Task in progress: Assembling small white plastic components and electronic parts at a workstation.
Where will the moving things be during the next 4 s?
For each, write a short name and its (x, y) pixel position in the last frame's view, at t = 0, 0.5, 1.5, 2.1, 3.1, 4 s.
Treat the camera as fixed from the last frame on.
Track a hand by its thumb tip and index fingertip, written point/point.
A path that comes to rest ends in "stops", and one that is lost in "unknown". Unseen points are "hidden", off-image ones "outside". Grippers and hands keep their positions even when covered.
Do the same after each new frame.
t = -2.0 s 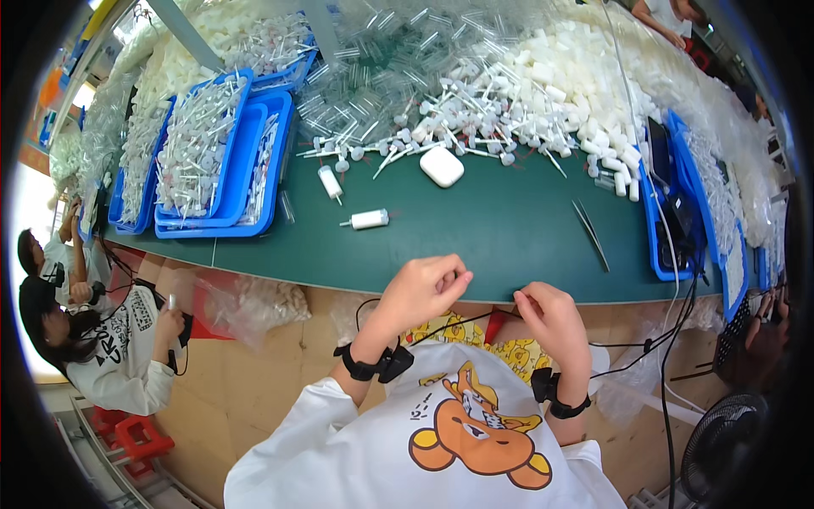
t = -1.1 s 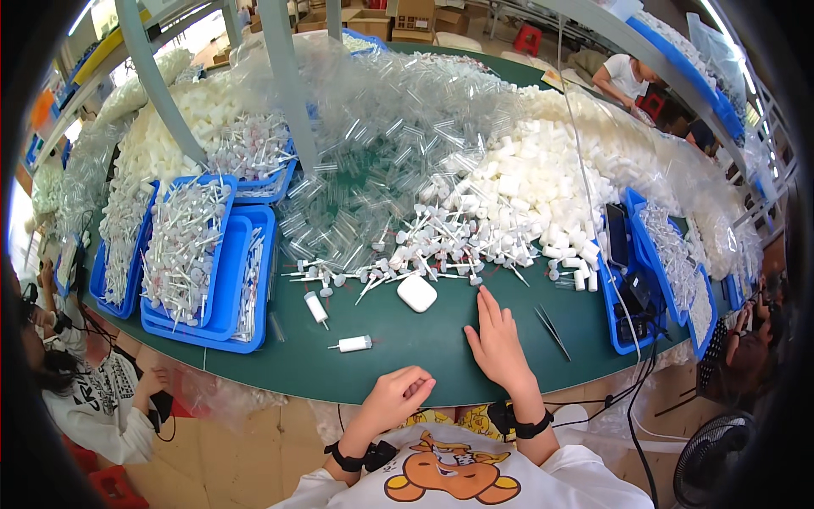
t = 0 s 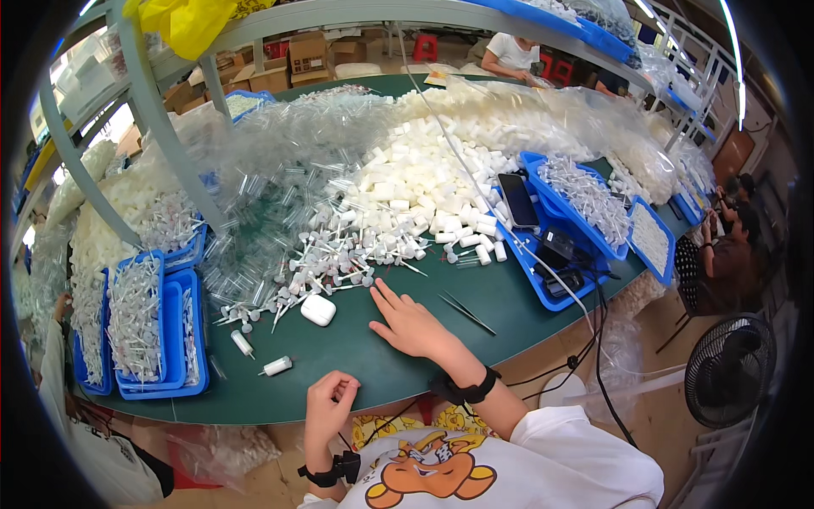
white stem with gray cap and red wires: (366, 279) (366, 279) hidden (475, 291) (478, 263) (398, 370)
white cylindrical sleeve: (483, 255) (483, 255) (483, 255) (483, 255) (487, 244) (360, 379)
left hand: (354, 384)/(354, 386) (356, 384)/(356, 387) (356, 382)/(355, 384) (358, 380)/(356, 383) (358, 378)/(356, 382) (359, 383)/(358, 364)
right hand: (376, 325)/(380, 287) (378, 325)/(381, 290) (376, 305)/(373, 295) (493, 292)/(492, 283) (490, 270)/(491, 259) (419, 388)/(415, 370)

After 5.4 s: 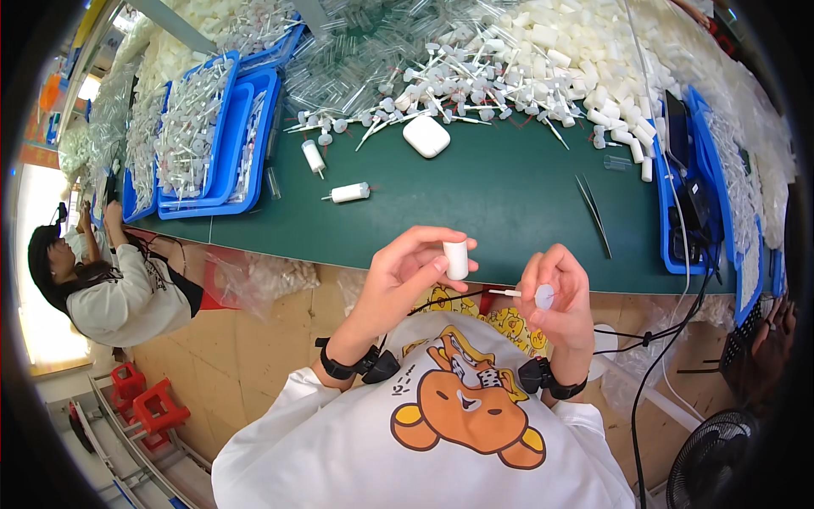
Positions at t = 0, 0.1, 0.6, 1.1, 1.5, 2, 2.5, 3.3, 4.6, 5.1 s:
white stem with gray cap and red wires: (528, 295) (527, 295) (524, 302) (485, 287) (482, 281) (480, 273) (483, 271) (479, 269) (520, 258) (525, 263)
white cylindrical sleeve: (455, 258) (453, 258) (459, 260) (472, 271) (469, 274) (477, 283) (481, 283) (474, 276) (512, 263) (513, 267)
clear plastic tube: (273, 183) (273, 183) (273, 183) (273, 183) (273, 183) (273, 183) (273, 183) (273, 183) hidden (289, 199)
left hand: (446, 264)/(459, 234) (447, 259)/(458, 233) (458, 258)/(465, 236) (465, 267)/(476, 248) (463, 267)/(476, 256) (470, 273)/(483, 258) (475, 276)/(482, 253) (479, 286)/(468, 269) (302, 195)/(287, 180) (296, 195)/(275, 183)
right hand: (528, 324)/(547, 285) (534, 318)/(540, 283) (539, 305)/(520, 281) (492, 288)/(480, 257) (488, 281)/(481, 254) (482, 270)/(482, 248) (478, 265)/(484, 250) (487, 273)/(484, 253) (499, 273)/(502, 255) (502, 278)/(507, 252)

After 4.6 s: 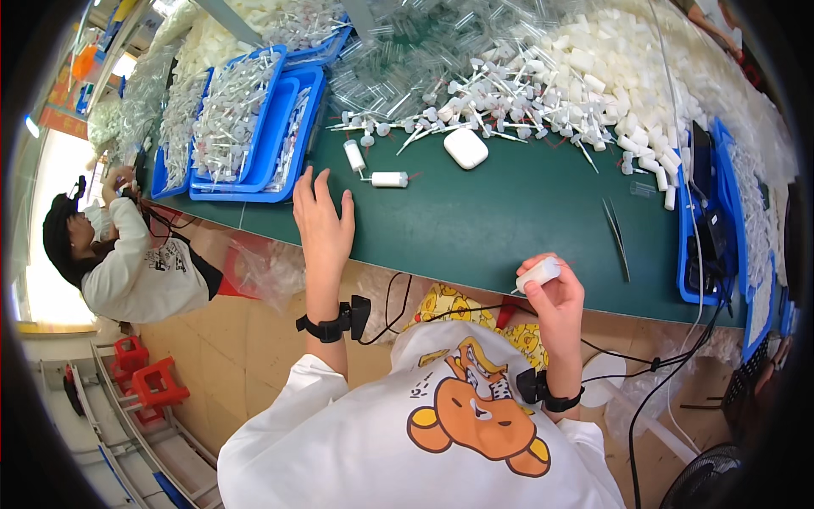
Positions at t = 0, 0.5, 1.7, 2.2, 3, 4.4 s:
white stem with gray cap and red wires: (544, 271) (549, 277) (545, 298) (552, 306) (559, 298) (531, 303)
white cylindrical sleeve: (537, 275) (538, 280) (530, 295) (536, 303) (540, 296) (512, 302)
clear plastic tube: hidden (325, 193) (503, 290) (508, 297) (533, 296) (517, 305)
left hand: (339, 191)/(326, 175) (332, 190)/(313, 177) (509, 307)/(511, 279) (518, 319)/(520, 290) (523, 308)/(532, 282) (515, 314)/(517, 297)
right hand: (524, 284)/(528, 266) (526, 289)/(532, 265) (522, 304)/(528, 282) (521, 315)/(533, 292) (543, 311)/(557, 280) (521, 316)/(531, 285)

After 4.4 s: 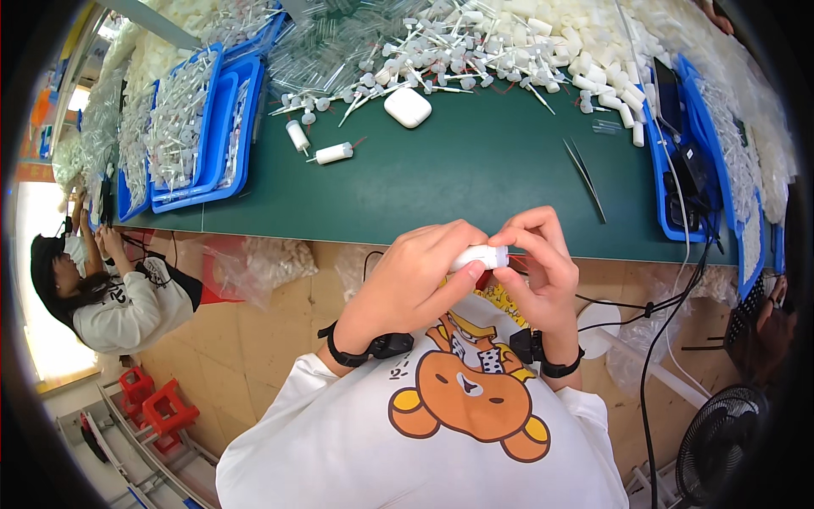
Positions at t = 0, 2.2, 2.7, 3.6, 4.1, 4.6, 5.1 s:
white stem with gray cap and red wires: (496, 257) (465, 270) (458, 255) stops
white cylindrical sleeve: (474, 258) (462, 275) (458, 264) (458, 259) (454, 268) (455, 261) (455, 260)
clear plastic tube: (472, 258) (462, 275) (458, 262) (458, 259) (454, 268) (455, 261) (455, 260)
left hand: (478, 270)/(479, 252) (466, 286)/(476, 291) (462, 269)/(471, 274) (468, 256)/(477, 265) (460, 271)/(472, 276) (463, 260)/(471, 272) (469, 257)/(475, 266)
right hand: (488, 273)/(493, 237) (470, 305)/(461, 285) (449, 294)/(445, 272) (446, 275)/(443, 264) (448, 287)/(443, 277) (437, 272)/(439, 272) (441, 268)/(442, 265)

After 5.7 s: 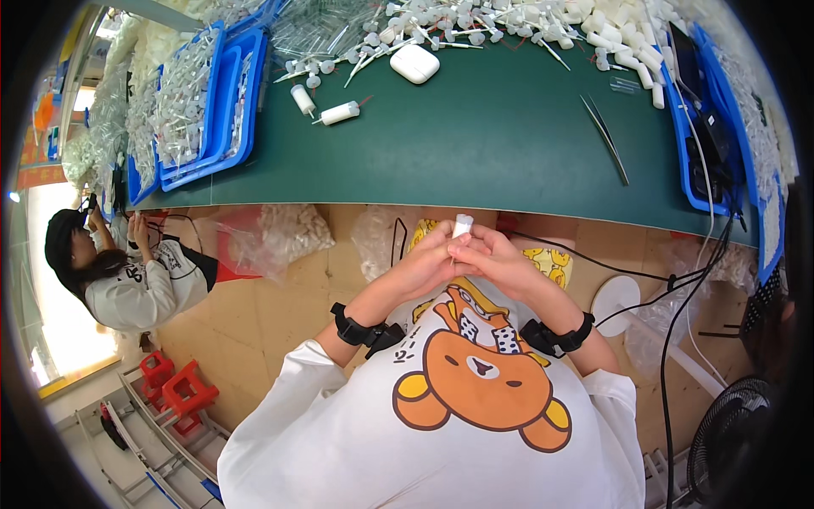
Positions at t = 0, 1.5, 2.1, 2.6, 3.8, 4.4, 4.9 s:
white cylindrical sleeve: (460, 230) (466, 220) (460, 230) (466, 222) (468, 230) (472, 225) (460, 253)
clear plastic tube: (460, 230) (466, 220) (460, 230) (466, 222) (468, 230) (472, 225) (460, 253)
left hand: (463, 233)/(476, 233) (470, 228)/(480, 226) (462, 232)/(476, 232) (478, 229)/(479, 228) (473, 229)/(483, 235) (482, 224)/(486, 232) (477, 237)/(472, 253)
right hand: (454, 247)/(449, 237) (448, 228)/(453, 234) (448, 243)/(445, 235) (448, 230)/(444, 230) (459, 243)/(452, 236) (457, 237)/(459, 232) (475, 279)/(460, 251)

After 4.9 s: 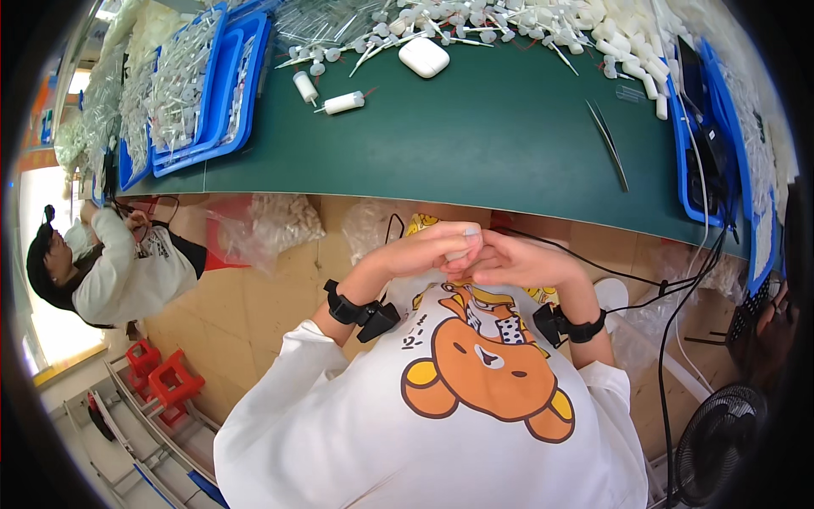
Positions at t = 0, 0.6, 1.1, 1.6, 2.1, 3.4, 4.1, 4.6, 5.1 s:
white stem with gray cap and red wires: (471, 233) (481, 155) (496, 180) (494, 193) (445, 178) (296, 91) (272, 150) hidden hidden
white cylindrical sleeve: (459, 251) (476, 179) (488, 194) (488, 207) (445, 193) (297, 96) (271, 161) hidden hidden
clear plastic tube: (459, 251) (476, 179) (488, 194) (488, 207) (445, 193) (297, 96) (271, 161) hidden hidden
assembled white cartridge: (305, 87) (305, 87) (305, 87) (305, 87) (305, 87) (301, 86) (277, 136) (276, 174) hidden
assembled white cartridge: (343, 103) (343, 103) (343, 103) (343, 103) (343, 103) (343, 103) (343, 103) (343, 103) (370, 100)
left hand: (477, 235)/(472, 251) (465, 130)/(487, 186) (485, 152)/(502, 201) (487, 164)/(496, 218) (428, 149)/(454, 181) (315, 89)/(293, 102) (286, 146)/(284, 151) (299, 174)/(296, 163) (354, 124)/(356, 102)
right hand: (473, 277)/(458, 248) (515, 280)/(493, 206) (494, 220)/(481, 176) (506, 162)/(452, 186) (454, 152)/(445, 190) (582, 155)/(560, 146) (591, 156)/(574, 149) (592, 149)/(578, 147) (595, 151)/(590, 155)

